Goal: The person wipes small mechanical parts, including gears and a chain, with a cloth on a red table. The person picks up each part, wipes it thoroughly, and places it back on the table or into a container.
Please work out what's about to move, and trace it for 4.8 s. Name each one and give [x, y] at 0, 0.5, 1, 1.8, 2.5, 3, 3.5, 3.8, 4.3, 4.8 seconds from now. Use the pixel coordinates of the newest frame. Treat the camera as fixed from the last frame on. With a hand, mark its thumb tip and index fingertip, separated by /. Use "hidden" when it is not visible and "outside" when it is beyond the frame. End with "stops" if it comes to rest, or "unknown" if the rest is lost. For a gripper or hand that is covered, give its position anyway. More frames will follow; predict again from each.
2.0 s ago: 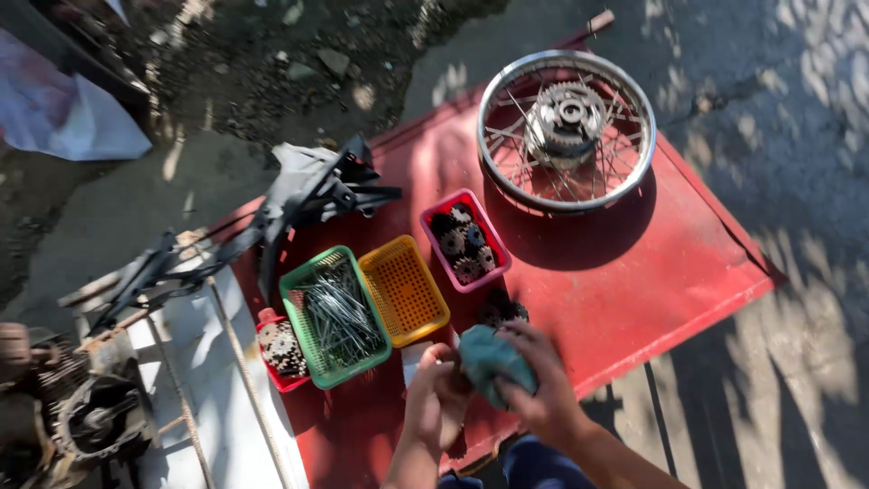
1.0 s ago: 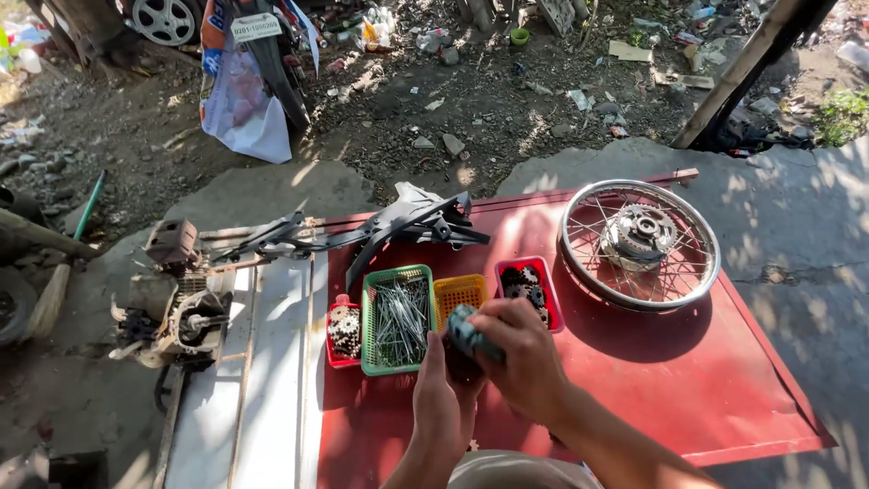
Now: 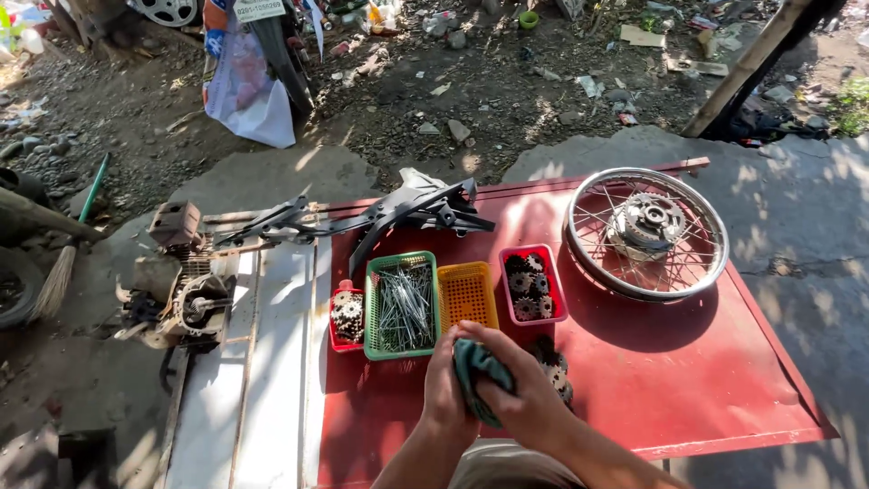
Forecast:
teal cloth: [479, 375] [461, 372] [463, 371] [510, 358] [520, 360] [507, 374] [535, 379] [570, 333] [497, 356] [487, 357]
small rusty sprocket: hidden hidden hidden [483, 383] [478, 402] [468, 405] [487, 414] [494, 396] [454, 358] [450, 360]
left hand: [455, 344]/[476, 333] [429, 332]/[471, 331] [430, 337]/[467, 320] [542, 404]/[506, 335] [524, 411]/[490, 340] [510, 402]/[485, 346] [535, 400]/[505, 348] [512, 384]/[517, 336] [425, 333]/[470, 311] [417, 333]/[467, 310]
right hand: [492, 393]/[465, 329] [442, 393]/[450, 377] [462, 392]/[448, 361] [531, 312]/[512, 322] [491, 402]/[487, 354] [499, 409]/[487, 348] [504, 445]/[494, 330] [532, 358]/[536, 305] [466, 388]/[471, 335] [464, 377]/[463, 356]

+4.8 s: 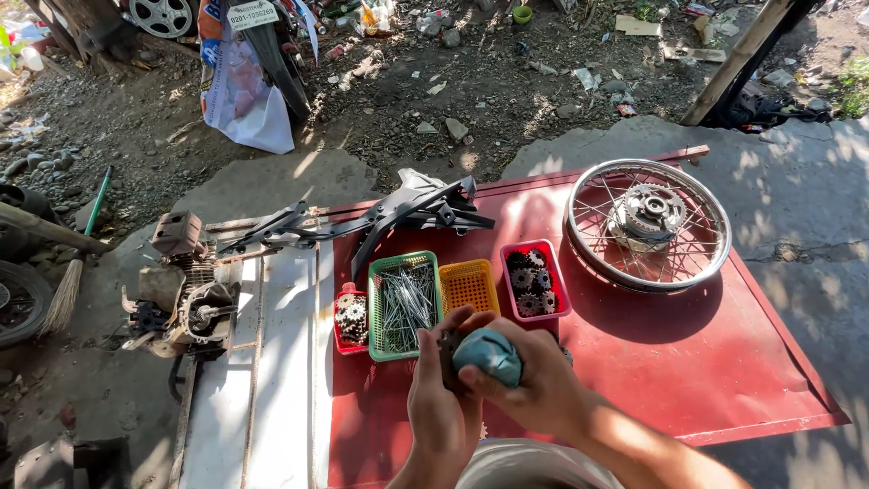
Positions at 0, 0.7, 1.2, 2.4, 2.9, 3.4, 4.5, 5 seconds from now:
teal cloth: [487, 357] [484, 361] [489, 353] [497, 358] [498, 365] [487, 376] [502, 365] [482, 369]
small rusty sprocket: [451, 360] [453, 359] [458, 367] [460, 396] [470, 383] [462, 358] [465, 371] [460, 360]
left hand: [417, 334]/[468, 310] [429, 333]/[470, 317] [421, 338]/[484, 317] [484, 402]/[483, 369] [432, 365]/[488, 341] [429, 329]/[493, 315] [440, 335]/[484, 321] [435, 334]/[484, 322]
right hand: [464, 378]/[464, 356] [464, 386]/[464, 360] [472, 376]/[470, 359] [476, 381]/[480, 362] [481, 393]/[484, 370] [485, 414]/[476, 383] [488, 389]/[490, 369] [465, 397]/[470, 370]

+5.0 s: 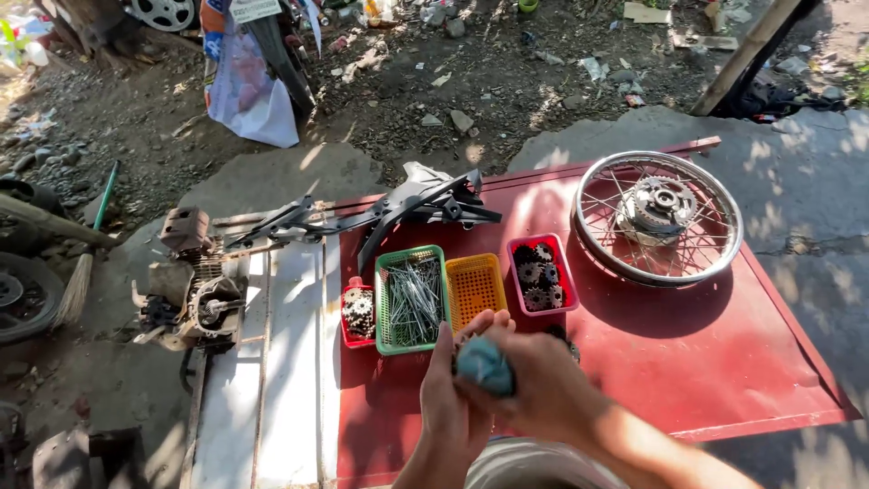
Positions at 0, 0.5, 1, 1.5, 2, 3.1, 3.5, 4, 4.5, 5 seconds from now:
teal cloth: [485, 365] [509, 369] [508, 346] [498, 354] [489, 334] [488, 339] [488, 335] [471, 370] [502, 336] [478, 371]
small rusty sprocket: [463, 356] [475, 366] [480, 373] [470, 361] [473, 366] [465, 362] [466, 363] [457, 346] [476, 357] [461, 349]
left hand: [438, 331]/[487, 317] [459, 334]/[491, 320] [464, 341]/[500, 329] [464, 334]/[489, 312] [452, 334]/[483, 316] [451, 324]/[486, 310] [442, 328]/[487, 312] [430, 325]/[473, 308] [445, 325]/[491, 309] [436, 325]/[483, 312]
right hand: [469, 394]/[473, 367] [491, 385]/[485, 351] [490, 363]/[489, 327] [478, 375]/[487, 329] [481, 356]/[469, 312] [468, 355]/[466, 317] [468, 350]/[473, 311] [486, 402]/[445, 351] [497, 357]/[482, 314] [482, 396]/[453, 348]

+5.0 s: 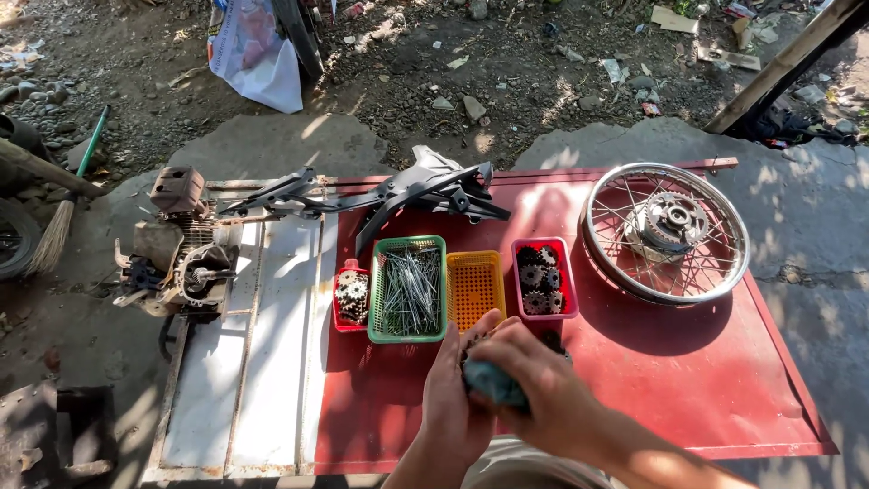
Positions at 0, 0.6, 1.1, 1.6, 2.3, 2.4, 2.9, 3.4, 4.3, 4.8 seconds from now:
teal cloth: [493, 382] [488, 391] [510, 360] [519, 350] [514, 364] [528, 364] [574, 374] [549, 364] [518, 379] [520, 342]
small rusty sprocket: [472, 353] [475, 352] [479, 369] [484, 369] [485, 360] [497, 355] [531, 366] [510, 383] [498, 344] [495, 372]
left hand: [449, 326]/[498, 317] [442, 326]/[497, 313] [454, 327]/[510, 318] [463, 330]/[506, 326] [482, 324]/[517, 332] [491, 322]/[530, 332] [517, 331]/[560, 325] [490, 335]/[533, 324] [468, 315]/[511, 308] [456, 321]/[516, 317]
right hand: [492, 406]/[471, 356] [475, 414]/[465, 363] [493, 384]/[488, 338] [496, 359]/[508, 323] [492, 373]/[502, 337] [505, 372]/[510, 335] [556, 396]/[553, 349] [534, 387]/[537, 334] [499, 404]/[496, 341] [505, 361]/[505, 316]

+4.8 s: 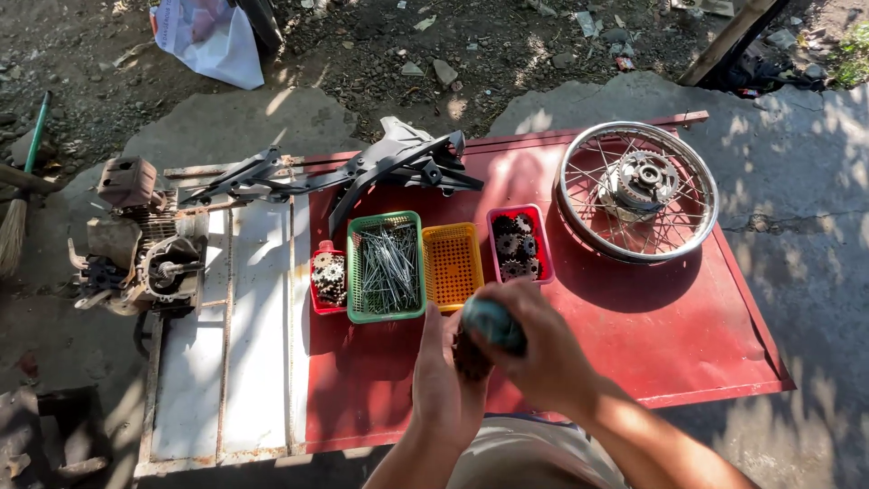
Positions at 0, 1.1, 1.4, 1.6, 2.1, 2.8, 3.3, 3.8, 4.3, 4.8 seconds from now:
teal cloth: [493, 325] [507, 322] [507, 315] [483, 373] [511, 336] [507, 323] [489, 361] [501, 326] [520, 339] [524, 378]
small rusty sprocket: [470, 355] [469, 339] [467, 339] [466, 334] [475, 351] [475, 347] [464, 337] [473, 350] [464, 340] [491, 362]
left hand: [428, 306]/[490, 297] [425, 302]/[477, 290] [428, 304]/[478, 291] [435, 305]/[476, 291] [448, 313]/[494, 302] [452, 309]/[485, 312] [448, 310]/[476, 293] [465, 313]/[491, 294] [437, 313]/[458, 294] [480, 337]/[505, 325]
right hand: [479, 344]/[477, 299] [493, 342]/[494, 296] [490, 327]/[494, 289] [469, 396]/[462, 340] [499, 354]/[498, 305] [496, 342]/[498, 289] [482, 385]/[475, 325] [495, 348]/[492, 295] [500, 350]/[504, 313] [506, 393]/[501, 348]

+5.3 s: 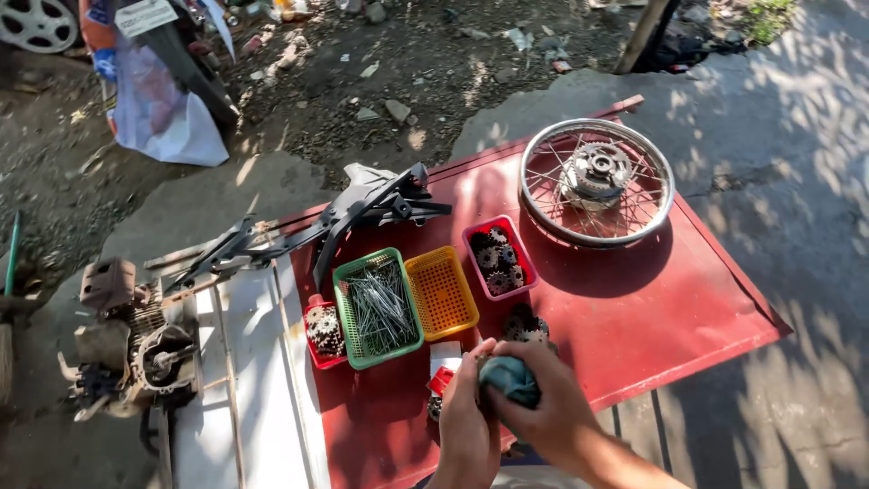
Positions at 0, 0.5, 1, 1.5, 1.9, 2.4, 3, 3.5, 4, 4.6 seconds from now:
teal cloth: [508, 380] [479, 362] [473, 371] [486, 342] [467, 383] [472, 403] [494, 366] [473, 412] [477, 360] [493, 387]
small rusty sprocket: [483, 384] [457, 376] [459, 371] [462, 365] [464, 373] [466, 385] [469, 400] [464, 393] [460, 386] [460, 375]
left hand: [470, 360]/[497, 344] [446, 345]/[476, 340] [453, 330]/[488, 330] [443, 340]/[473, 324] [438, 351]/[465, 336] [427, 360]/[466, 344] [435, 369]/[486, 351] [422, 367]/[481, 345] [425, 351]/[470, 358] [440, 357]/[459, 334]
right hand: [494, 397]/[494, 350] [463, 373]/[477, 338] [455, 386]/[463, 350] [470, 352]/[477, 322] [468, 406]/[446, 354] [472, 433]/[442, 387] [473, 373]/[475, 357] [450, 429]/[447, 395] [454, 369]/[461, 341] [477, 401]/[470, 367]

